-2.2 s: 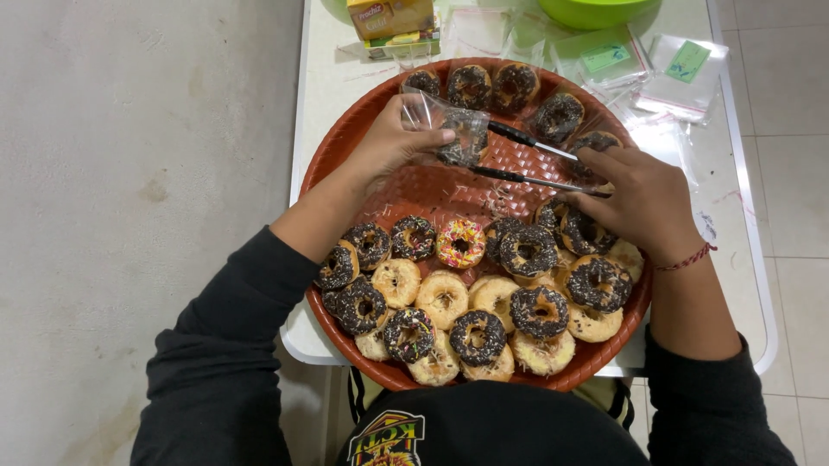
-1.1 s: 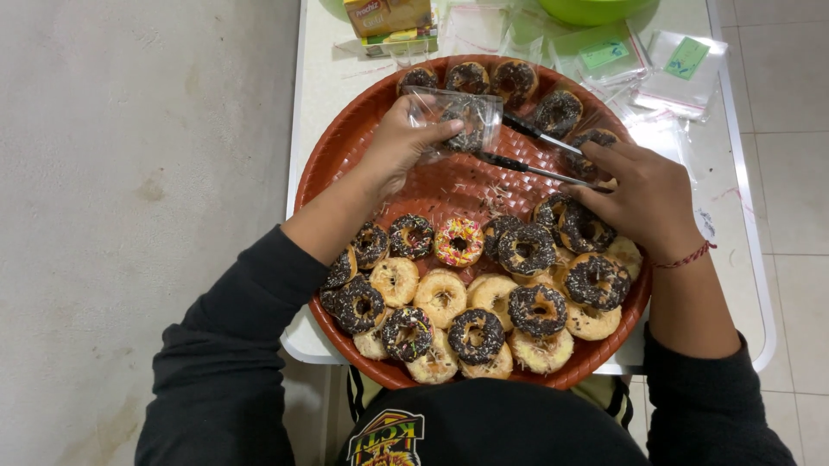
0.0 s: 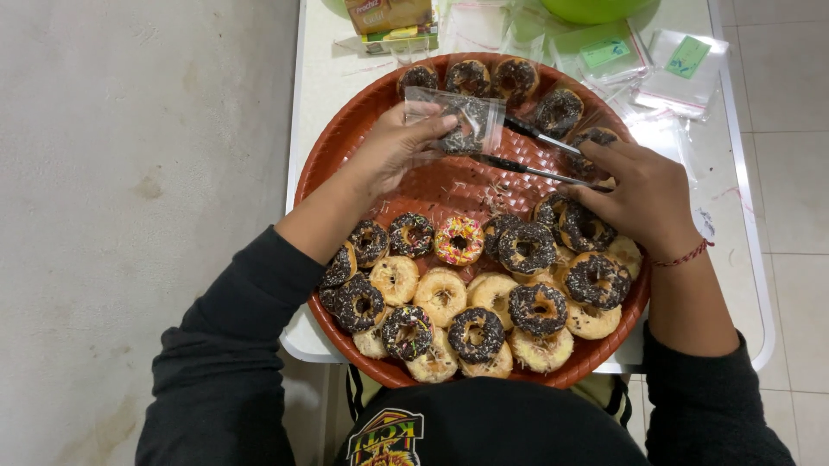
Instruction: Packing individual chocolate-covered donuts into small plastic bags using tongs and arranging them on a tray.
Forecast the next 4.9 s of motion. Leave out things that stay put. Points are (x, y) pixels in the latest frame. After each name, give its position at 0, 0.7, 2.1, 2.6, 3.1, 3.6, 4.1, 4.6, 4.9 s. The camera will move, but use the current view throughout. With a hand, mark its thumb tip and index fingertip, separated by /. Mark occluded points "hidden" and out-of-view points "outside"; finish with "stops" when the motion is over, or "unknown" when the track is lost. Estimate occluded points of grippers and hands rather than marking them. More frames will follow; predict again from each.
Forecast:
black-tipped metal tongs: (541, 155) (543, 156) (538, 159) (534, 164) (537, 161) (550, 155) (552, 154) stops
chocolate donut in clear bag: (464, 127) (463, 128) (457, 129) (454, 136) (457, 131) (415, 117) (418, 119) (440, 102) (441, 102)
left hand: (451, 118)/(439, 110) (462, 126)/(452, 115) (466, 129)/(439, 112) (474, 141)/(459, 122) (460, 125)/(463, 130) (415, 128)/(406, 109) (412, 132)/(405, 122) (431, 119)/(403, 103) (428, 118)/(405, 110)
right hand: (568, 187)/(579, 153) (567, 187)/(579, 153) (568, 189)/(578, 159) (567, 191)/(574, 162) (572, 189)/(582, 157) (584, 188)/(594, 154) (589, 187)/(597, 153) (589, 184)/(603, 139) (578, 193)/(603, 143)

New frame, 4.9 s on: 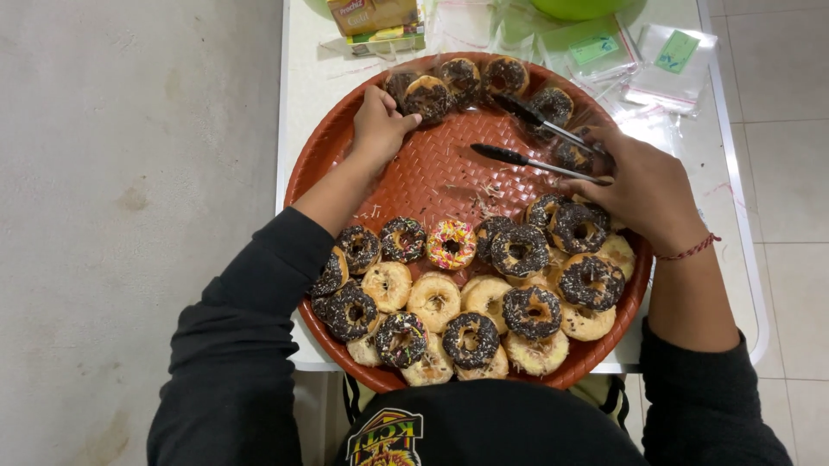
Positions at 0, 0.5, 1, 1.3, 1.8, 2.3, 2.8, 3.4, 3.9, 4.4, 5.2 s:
black-tipped metal tongs: (541, 145) (508, 170) (499, 174) (472, 188) stops
small clear plastic bag: hidden hidden hidden hidden (656, 135) (655, 141) (677, 70) (469, 220) (358, 166) (365, 152) (385, 161)
left hand: (414, 116)/(391, 109) (387, 134)/(377, 126) (425, 114)/(410, 102) (415, 121)/(407, 116) (335, 98)/(334, 107) (294, 93)/(307, 100) (333, 153)/(340, 148) (464, 216)/(490, 187) (346, 187)/(358, 159) (359, 173)/(371, 147) (378, 171)/(380, 151)
right hand: (566, 188)/(589, 137) (568, 185)/(565, 146) (538, 186)/(536, 145) (637, 138)/(642, 114) (645, 146)/(659, 130) (656, 148)/(649, 139) (718, 95)/(711, 92) (490, 248)/(482, 221) (480, 202)/(463, 183) (449, 203)/(443, 203) (711, 152)/(705, 150)

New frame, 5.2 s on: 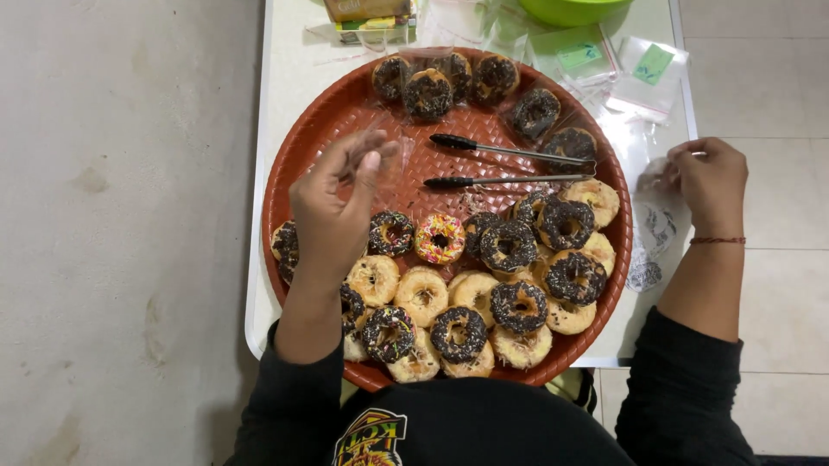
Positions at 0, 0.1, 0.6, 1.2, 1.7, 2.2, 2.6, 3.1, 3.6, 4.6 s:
small clear plastic bag: (382, 149) (382, 155) (385, 163) (388, 151) (453, 215) (456, 210) (456, 210) (465, 179) (462, 197) (476, 216)
left hand: (375, 159)/(377, 139) (375, 162)/(377, 140) (391, 171)/(388, 148) (394, 162)/(393, 141) (440, 217)/(458, 192) (450, 218)/(462, 177) (460, 228)/(465, 176) (441, 218)/(443, 161) (439, 219)/(451, 172) (448, 226)/(480, 195)
right hand: (675, 160)/(670, 157) (664, 162)/(661, 168) (687, 144)/(690, 184) (681, 140)/(686, 181) (546, 168)/(549, 184) (475, 206)/(473, 194) (475, 202)/(475, 199) (509, 180)/(510, 159) (464, 225)/(458, 196) (437, 279)/(427, 234)

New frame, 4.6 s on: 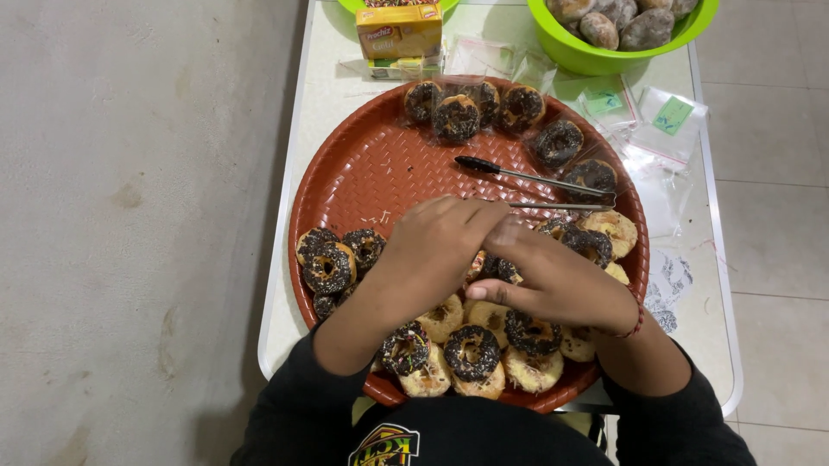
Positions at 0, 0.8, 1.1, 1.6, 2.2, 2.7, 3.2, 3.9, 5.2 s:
black-tipped metal tongs: (534, 192) (534, 192) (534, 192) (534, 192) (518, 186) (545, 169) (603, 264) (588, 267) (538, 197)
small clear plastic bag: (503, 233) (507, 207) (504, 215) (458, 180) (394, 127) (396, 132) (399, 131) (401, 127) (435, 158)
chocolate sprinkled donut: (525, 270) (525, 270) (525, 270) (525, 270) (525, 270) (525, 270) (525, 270) (522, 263) (488, 176)
left hand: (473, 240)/(507, 213) (484, 196)/(433, 113) (490, 206)/(479, 141) (441, 159)/(437, 133) (354, 130)/(360, 109) (348, 129)/(356, 108) (354, 130)/(362, 109) (356, 127)/(365, 108) (416, 159)/(409, 109)
right hand: (461, 291)/(452, 247) (467, 267)/(465, 178) (467, 288)/(470, 197) (486, 265)/(466, 217) (534, 213)/(532, 164) (573, 205)/(576, 155) (630, 273)/(661, 250) (612, 303)/(634, 248) (561, 226)/(565, 196)

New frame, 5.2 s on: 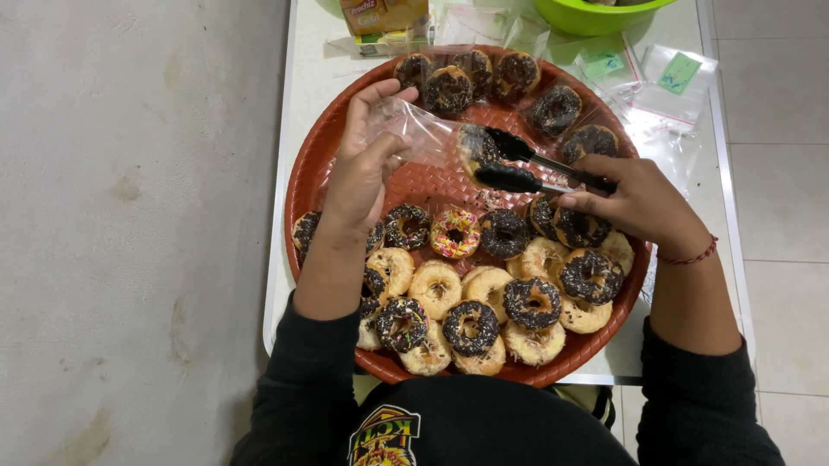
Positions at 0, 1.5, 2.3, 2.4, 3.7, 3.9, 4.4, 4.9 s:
black-tipped metal tongs: (538, 173) (517, 172) (520, 168) (520, 166) (522, 166) (521, 167) (520, 170) (517, 172)
small clear plastic bag: (427, 138) (434, 130) (418, 119) (417, 120) (429, 121) (431, 123) (435, 129) (440, 136)
chocolate sprinkled donut: (481, 154) (460, 147) (444, 133) (443, 132) (438, 130) (436, 129) (434, 135) (431, 137)
left hand: (408, 141)/(397, 89) (444, 144)/(404, 94) (433, 134)/(369, 84) (434, 133)/(367, 82) (424, 134)/(394, 98) (427, 136)/(403, 102) (437, 140)/(411, 105) (446, 151)/(426, 116)
right hand: (563, 203)/(568, 171) (532, 207)/(566, 174) (534, 201)/(565, 171) (533, 201)/(563, 170) (536, 200)/(566, 170) (535, 199)/(564, 173) stops

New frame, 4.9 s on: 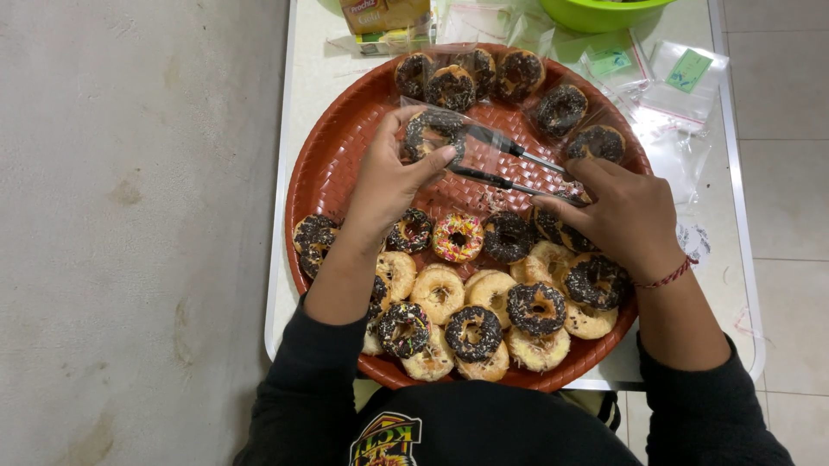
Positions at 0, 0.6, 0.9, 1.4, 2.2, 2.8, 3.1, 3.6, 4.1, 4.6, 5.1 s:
black-tipped metal tongs: (522, 172) (523, 174) (543, 168) (542, 169) (543, 163) (548, 151) (539, 159) (515, 164) (526, 172) stops
small clear plastic bag: (443, 137) (443, 142) (418, 130) (383, 98) (396, 86) stops
chocolate sprinkled donut: (434, 137) (432, 141) (408, 129) (373, 103) (392, 92) (400, 91) stops
left hand: (450, 151)/(429, 115) (446, 145)/(434, 127) (410, 128)/(403, 123) (366, 111)/(349, 96) (386, 110)/(377, 98) (377, 116)/(367, 109) (355, 127)/(359, 102) (366, 162)/(368, 148) (360, 151)/(364, 142) (364, 160)/(371, 152) (373, 165)/(379, 158)
right hand: (537, 205)/(567, 177) (534, 206)/(568, 176) (552, 205)/(587, 163) (552, 202)/(588, 175) (555, 200)/(588, 162) (566, 193)/(597, 151) (567, 193)/(588, 153) (542, 175)/(545, 141) (718, 131)/(710, 126) (664, 173)/(660, 160) (685, 153)/(682, 150)

